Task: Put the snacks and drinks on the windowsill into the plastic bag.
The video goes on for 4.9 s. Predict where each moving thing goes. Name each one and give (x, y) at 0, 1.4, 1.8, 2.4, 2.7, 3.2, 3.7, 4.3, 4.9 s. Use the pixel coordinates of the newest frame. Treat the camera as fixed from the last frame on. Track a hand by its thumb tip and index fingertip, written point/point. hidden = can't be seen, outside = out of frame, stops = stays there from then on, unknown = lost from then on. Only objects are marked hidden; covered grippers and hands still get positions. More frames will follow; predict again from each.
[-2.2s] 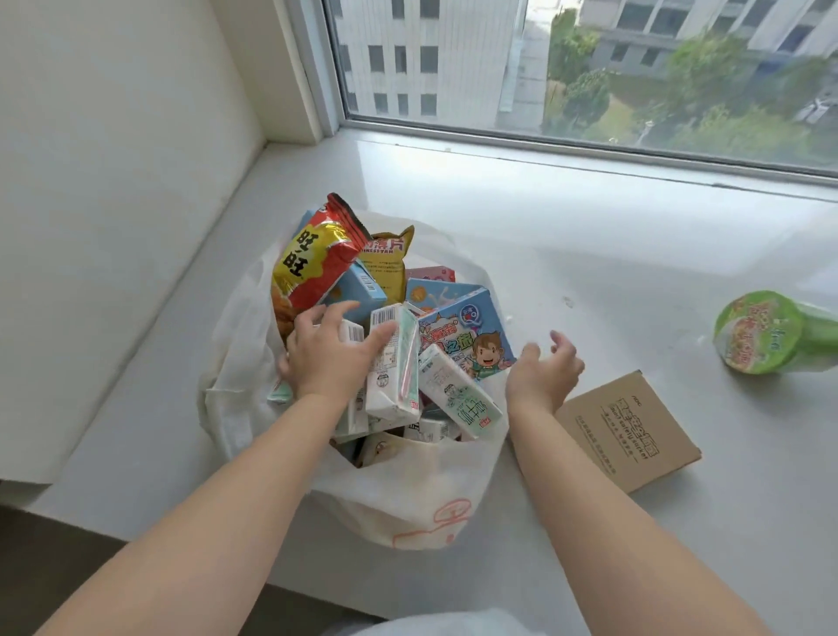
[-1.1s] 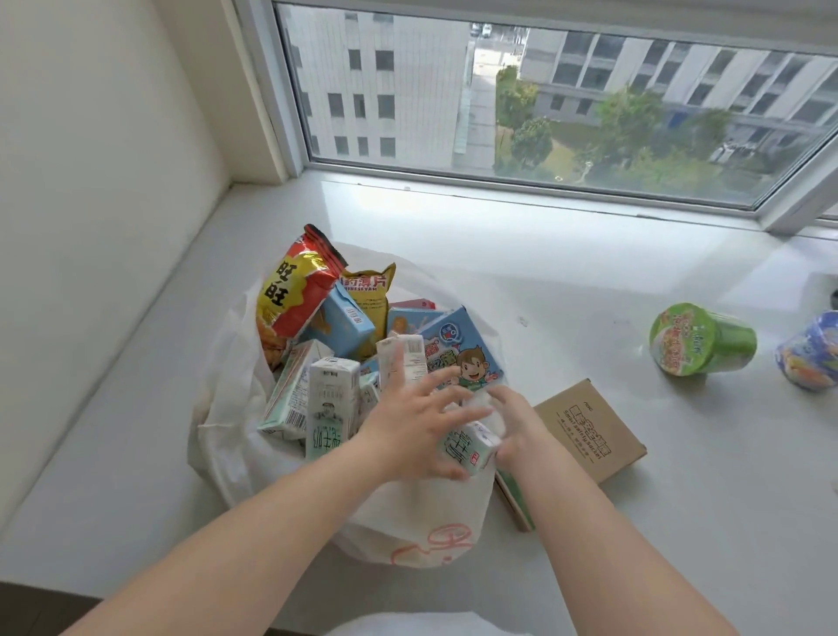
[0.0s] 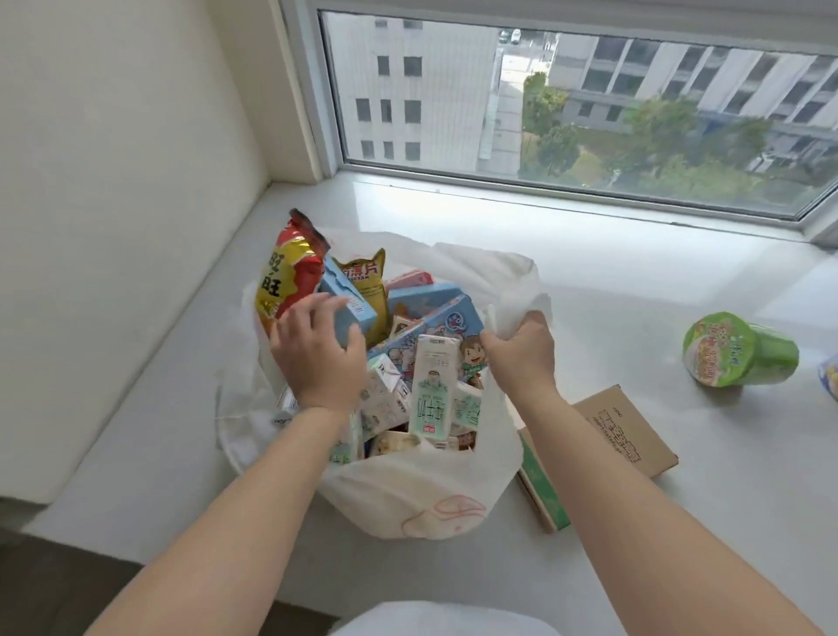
white plastic bag: (386, 393) (435, 334) (426, 346) stops
brown cardboard box: (602, 452) (602, 452) (601, 449) (651, 508) (678, 483) (633, 347) (636, 346) (750, 325) (480, 309)
green instant noodle cup: (737, 351) (737, 351) (737, 351) (737, 351) (737, 351) (737, 351) (728, 369) (750, 415) (676, 366)
left hand: (354, 324)/(344, 305) (567, 357)/(584, 306) (625, 486)/(633, 449) (686, 511)/(620, 480) (706, 456)/(659, 455) (653, 354)/(620, 335) (653, 353)/(622, 337) (766, 354)/(712, 324) (477, 330)/(446, 301)
right hand: (484, 327)/(504, 317) (614, 356)/(622, 359) (680, 502)/(670, 507) (707, 521)/(694, 527) (733, 503)/(714, 498) (737, 339)/(779, 323) (730, 361)/(742, 334) (794, 390)/(771, 402) (721, 340)/(710, 347)

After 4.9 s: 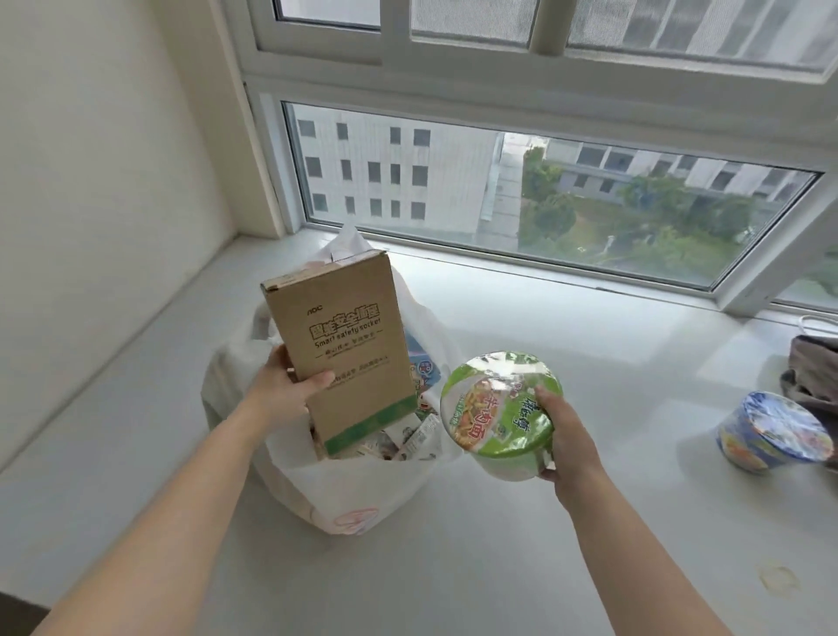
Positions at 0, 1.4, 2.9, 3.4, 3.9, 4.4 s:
white plastic bag: (327, 420) (338, 403) (299, 413) stops
brown cardboard box: (343, 354) (402, 392) stops
green instant noodle cup: (501, 413) (361, 369) (254, 427) stops
blue instant noodle cup: (773, 433) (773, 433) (773, 433) (773, 433) (766, 430) (737, 433)
left hand: (334, 372)/(315, 346) (196, 392)/(212, 393) (490, 446)/(486, 416) (694, 475)/(680, 449) (650, 479)/(624, 443) (633, 505)/(622, 441)
right hand: (533, 391)/(523, 396) (360, 354)/(401, 326) (548, 445)/(525, 431) (798, 520)/(768, 504) (800, 446)/(814, 431) (754, 424)/(789, 411)

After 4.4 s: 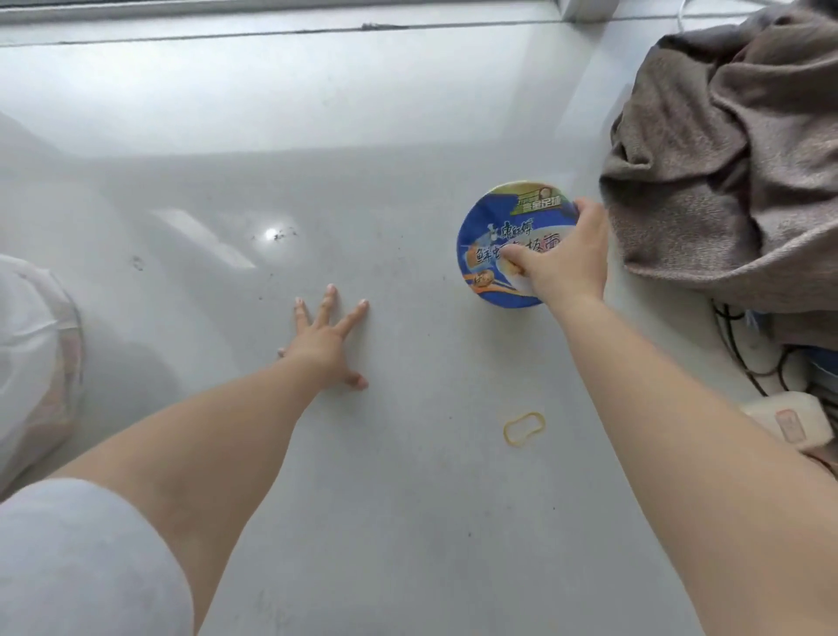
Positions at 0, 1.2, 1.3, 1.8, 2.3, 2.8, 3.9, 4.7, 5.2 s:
white plastic bag: (35, 367) (35, 367) (35, 367) (35, 367) (68, 338) (65, 328) (75, 321) (74, 307) (60, 289)
blue instant noodle cup: (519, 245) (359, 443) (264, 433) outside outside outside hidden hidden hidden
left hand: (365, 386)/(363, 300) (295, 489)/(281, 421) (191, 492)/(185, 426) outside outside outside outside outside outside
right hand: (507, 243)/(566, 205) (334, 466)/(411, 385) (219, 469)/(325, 384) outside outside outside outside outside outside

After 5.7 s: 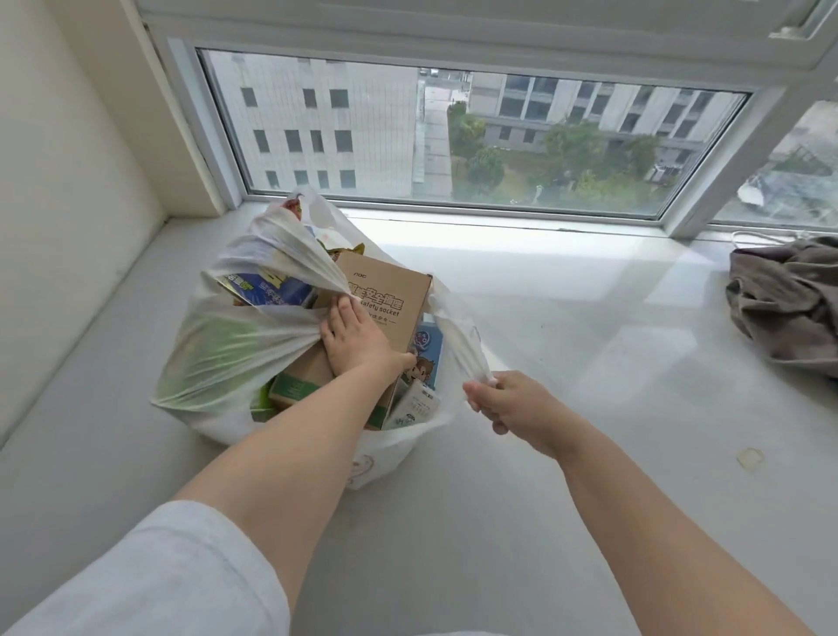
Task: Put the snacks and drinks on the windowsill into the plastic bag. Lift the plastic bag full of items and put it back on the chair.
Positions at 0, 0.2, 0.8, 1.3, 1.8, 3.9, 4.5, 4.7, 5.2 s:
white plastic bag: (314, 348) (319, 352) (317, 371) (306, 418) (285, 490) hidden hidden hidden hidden
brown cardboard box: (367, 334) (372, 339) (382, 349) (357, 393) (342, 428) hidden hidden hidden outside
green instant noodle cup: (223, 365) (223, 365) (223, 365) (241, 401) (185, 458) hidden hidden hidden outside
blue instant noodle cup: (268, 278) (268, 278) (268, 278) (270, 316) (205, 394) hidden hidden hidden hidden
left hand: (414, 353)/(348, 293) (416, 368)/(353, 304) (351, 307)/(347, 302) (242, 228)/(265, 238) outside unknown
right hand: (463, 384)/(481, 408) (448, 386)/(450, 407) (469, 276)/(481, 289) (429, 264)/(417, 281) (284, 71)/(276, 86) unknown

